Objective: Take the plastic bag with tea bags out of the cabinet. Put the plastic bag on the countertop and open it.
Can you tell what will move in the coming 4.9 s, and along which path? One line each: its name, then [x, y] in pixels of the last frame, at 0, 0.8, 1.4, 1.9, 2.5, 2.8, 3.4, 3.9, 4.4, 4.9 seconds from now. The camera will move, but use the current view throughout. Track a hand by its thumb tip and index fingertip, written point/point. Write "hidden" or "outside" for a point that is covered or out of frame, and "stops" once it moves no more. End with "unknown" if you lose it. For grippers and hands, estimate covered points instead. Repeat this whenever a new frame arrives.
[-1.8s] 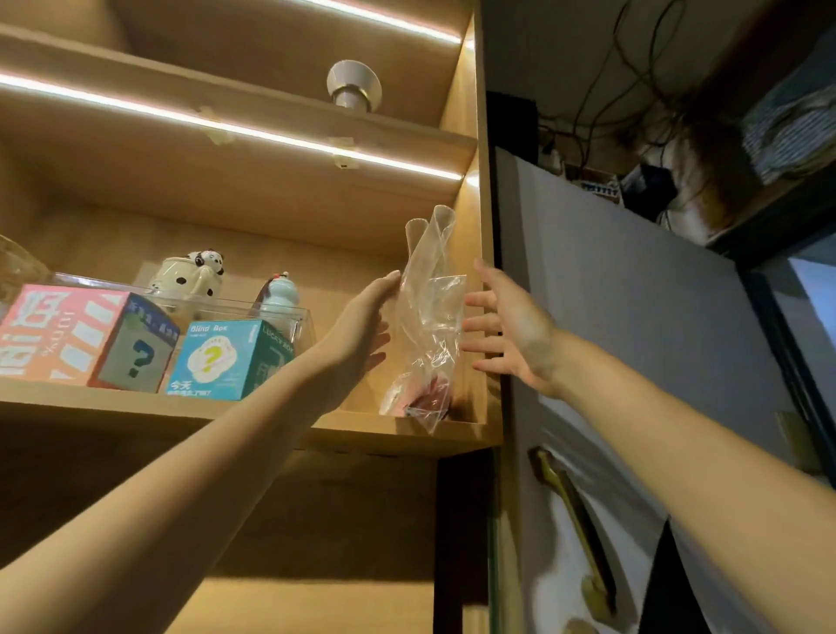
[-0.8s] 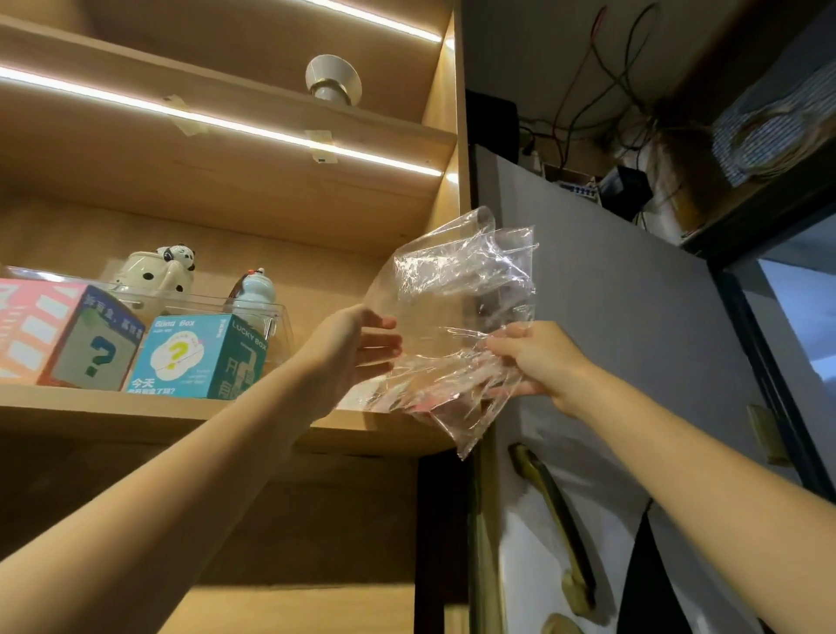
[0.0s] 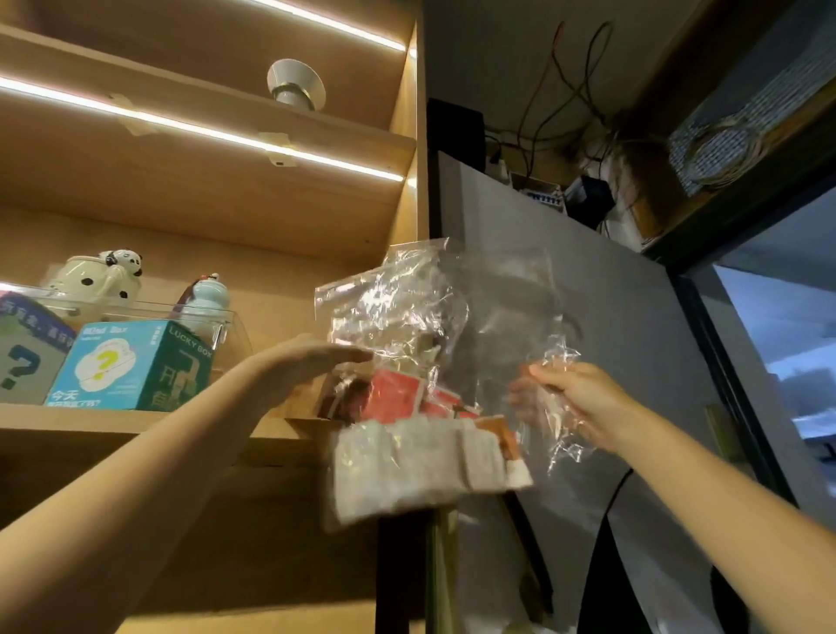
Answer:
clear plastic bag (white tea bags' packaging): [451, 373] [453, 419] outside hidden hidden hidden hidden hidden hidden hidden
clear plastic bag (red tea bags' packaging): [405, 346] [402, 412] outside hidden hidden hidden hidden hidden hidden hidden
bunch of white and orange tea bags: [421, 464] [446, 558] outside hidden hidden hidden hidden hidden hidden hidden
bunch of red tea bags: [402, 399] [409, 488] outside hidden hidden hidden hidden hidden hidden hidden
left hand: [378, 354]/[354, 367] [359, 382]/[356, 373] outside unknown
right hand: [526, 374]/[514, 379] [539, 406]/[522, 405] outside unknown

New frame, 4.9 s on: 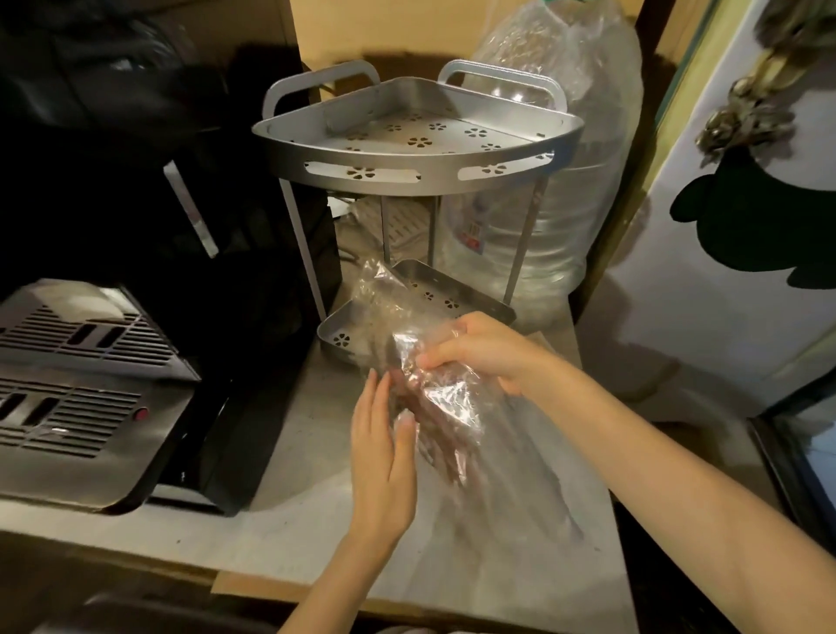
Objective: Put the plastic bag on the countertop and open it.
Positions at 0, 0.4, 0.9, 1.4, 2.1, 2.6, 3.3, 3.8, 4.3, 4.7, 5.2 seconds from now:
clear plastic bag (white tea bags' packaging): [464, 425] [438, 489] [488, 517] [512, 510] [512, 510] [512, 498] [516, 498] [512, 515] [481, 503] [491, 492] [564, 494]
clear plastic bag (red tea bags' packaging): [451, 425] [426, 495] [460, 520] stops
bunch of white and orange tea bags: [429, 470] [416, 454] [402, 434] stops
bunch of red tea bags: [438, 431] [416, 447] [390, 466] stops
left hand: [411, 411]/[391, 366] [422, 439]/[405, 390] [475, 467]/[463, 419] [480, 462]/[466, 409] [526, 408]/[504, 367] [522, 426]/[499, 380] [522, 432]/[500, 383] [528, 422]/[515, 399] [560, 526]/[558, 470] [555, 538]/[552, 480] [548, 542]/[549, 488]
right hand: [418, 363]/[421, 361] [450, 411]/[445, 414] [536, 446]/[540, 443] [536, 444]/[576, 391] [506, 387]/[503, 346] [515, 396]/[506, 372] [599, 405]/[600, 399] [614, 401]/[608, 408] [548, 456]/[576, 453] [570, 471]/[563, 485] [684, 488]/[672, 487]

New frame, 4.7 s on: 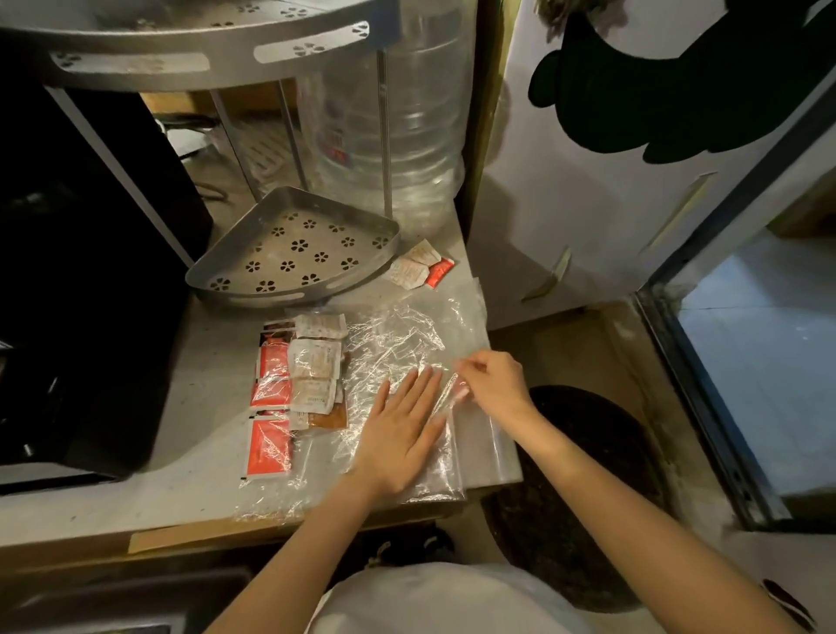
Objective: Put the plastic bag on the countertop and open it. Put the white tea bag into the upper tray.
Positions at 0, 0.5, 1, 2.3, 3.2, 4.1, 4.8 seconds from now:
clear plastic bag (white tea bags' packaging): [385, 392] [452, 379] [406, 382] [396, 399] [271, 89] hidden hidden
bunch of white and orange tea bags: [315, 366] [315, 366] [315, 366] [346, 362] [334, 12] hidden outside
left hand: [440, 414]/[440, 369] [440, 421]/[441, 377] [444, 400]/[445, 376] [311, 404]/[299, 386] outside unknown
right hand: [457, 359]/[454, 373] [552, 350]/[544, 352] [511, 344]/[510, 319] [353, 372]/[352, 327] [353, 4]/outside unknown

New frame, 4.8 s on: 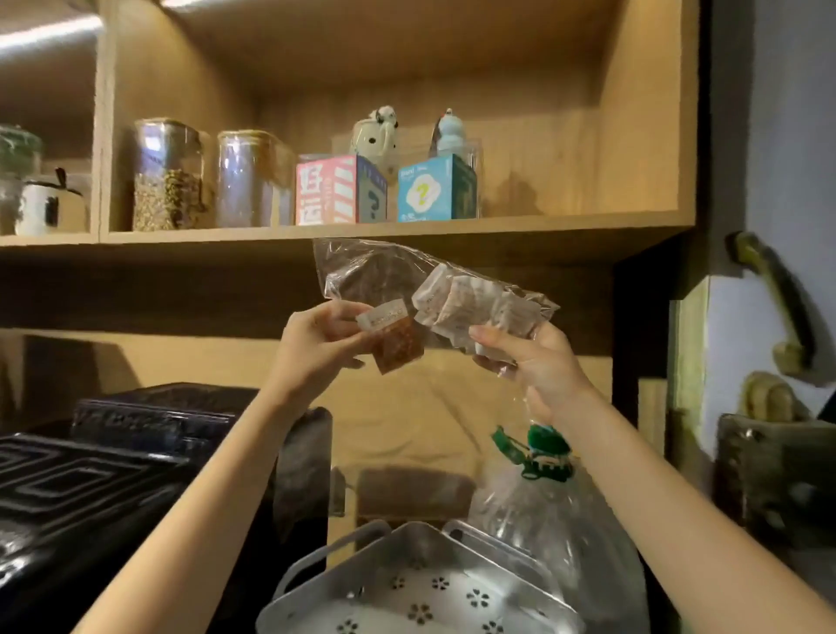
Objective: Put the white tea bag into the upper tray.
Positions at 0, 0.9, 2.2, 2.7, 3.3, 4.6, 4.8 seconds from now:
clear plastic bag (white tea bags' packaging): [431, 366] [421, 529] [420, 524] [421, 463] [427, 422] [425, 399] [425, 382]
bunch of white and orange tea bags: [468, 314] [452, 533] [456, 539] [458, 513] [468, 494] [453, 631] [453, 631]
left hand: [381, 334]/[381, 315] [364, 485]/[372, 485] [360, 529]/[352, 483] [347, 440]/[352, 425] [350, 412]/[352, 402] [360, 434]/[362, 427] [350, 403]/[351, 399]
right hand: [468, 334]/[484, 312] [495, 465]/[483, 465] [516, 523]/[507, 510] [522, 473]/[513, 462] [541, 422]/[530, 412] [532, 450]/[519, 451] [532, 424]/[515, 423]

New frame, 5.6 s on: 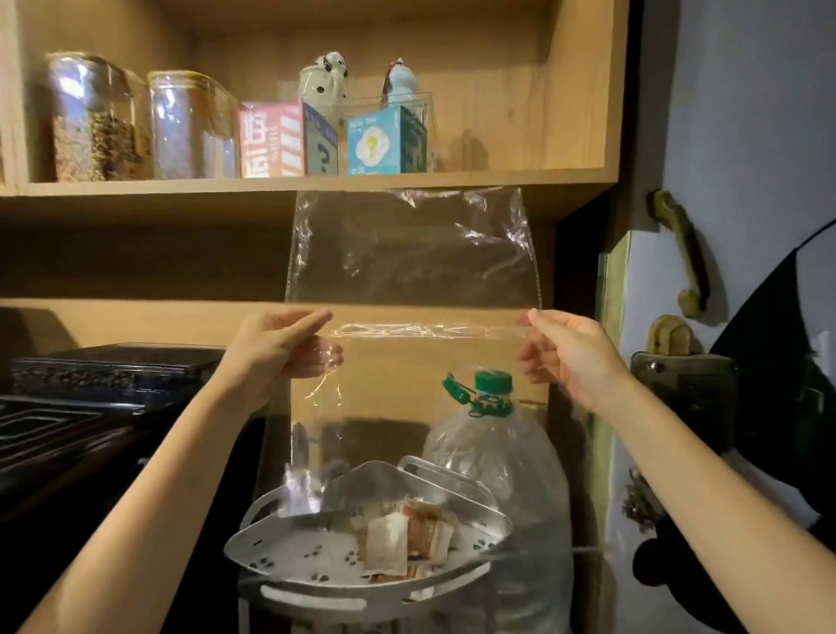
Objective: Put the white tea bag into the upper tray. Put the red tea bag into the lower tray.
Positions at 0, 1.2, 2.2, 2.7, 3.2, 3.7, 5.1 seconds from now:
clear plastic bag (white tea bags' packaging): [418, 340] [475, 498] outside outside outside outside outside
left hand: [327, 316]/[339, 316] [372, 397]/[367, 389] outside/[300, 613] outside outside outside outside
right hand: [531, 312]/[514, 321] [611, 448]/[599, 437] [472, 619]/[467, 619] outside outside outside outside

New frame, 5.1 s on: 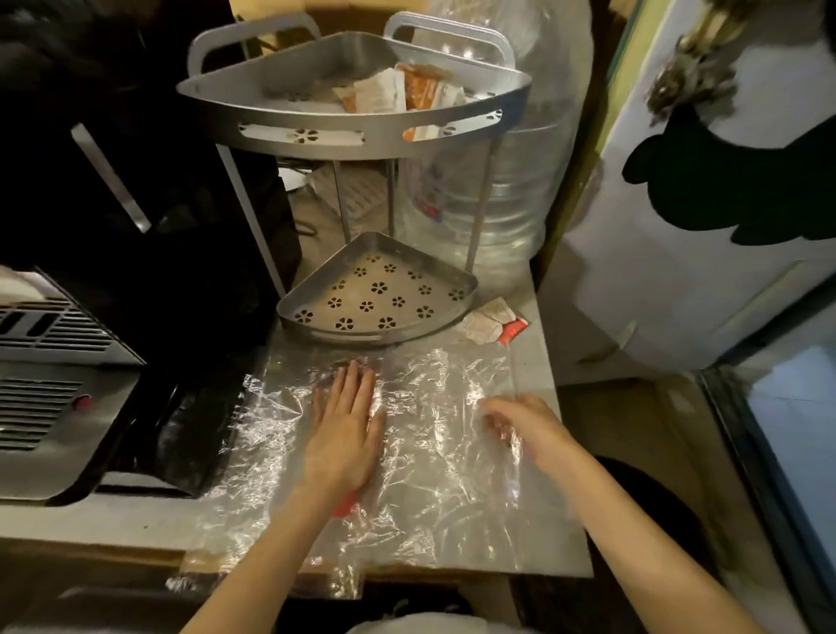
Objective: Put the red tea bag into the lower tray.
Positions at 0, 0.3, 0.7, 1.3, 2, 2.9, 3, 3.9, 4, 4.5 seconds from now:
clear plastic bag (red tea bags' packaging): [438, 457] [440, 453] [477, 416] [471, 400] [447, 456] [452, 462] [452, 463] [450, 449] [444, 447] [443, 448]
bunch of red tea bags: [346, 503] [346, 503] [414, 435] [384, 422] [374, 433] [367, 414] stops
left hand: [383, 405]/[366, 363] [375, 403]/[362, 365] [361, 400]/[348, 370] [363, 358]/[402, 378] [380, 396]/[354, 369] [464, 376]/[448, 340] [463, 377]/[448, 340] [458, 375]/[460, 343] [464, 381]/[471, 360] [479, 443]/[481, 423]
right hand: [476, 405]/[480, 412] [467, 393]/[462, 400] [461, 343]/[446, 346] [481, 314]/[455, 323] [493, 414]/[499, 396] [470, 349]/[461, 338] [472, 348]/[460, 343] [525, 332]/[523, 329] [524, 335]/[524, 331] [481, 389]/[495, 400]

